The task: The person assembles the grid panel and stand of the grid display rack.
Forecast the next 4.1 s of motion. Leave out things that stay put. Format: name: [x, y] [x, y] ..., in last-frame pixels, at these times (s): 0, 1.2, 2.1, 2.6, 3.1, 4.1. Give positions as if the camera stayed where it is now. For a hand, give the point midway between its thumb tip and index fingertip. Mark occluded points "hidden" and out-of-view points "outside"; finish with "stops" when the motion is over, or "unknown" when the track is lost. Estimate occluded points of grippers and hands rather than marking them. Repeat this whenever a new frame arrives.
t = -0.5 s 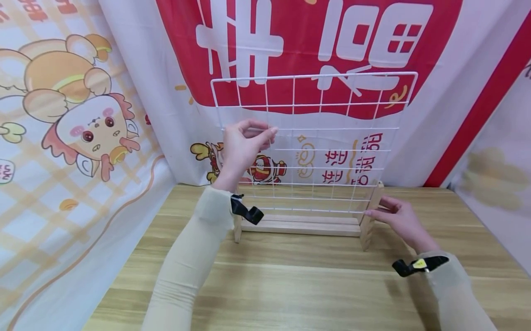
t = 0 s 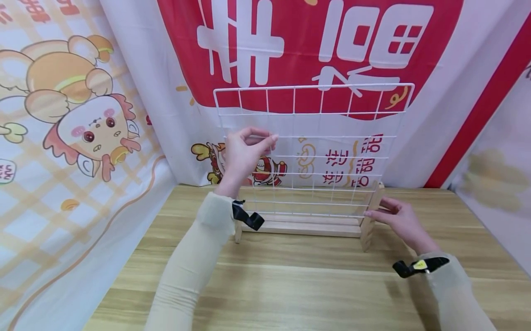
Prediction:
white wire grid panel: [309, 156] [307, 167] [307, 168] [308, 169] stops
left hand: [269, 134] [271, 144] [220, 144] [226, 145] [227, 147] [227, 151]
right hand: [365, 204] [388, 149] [386, 144] [388, 144] [386, 147] [384, 150]

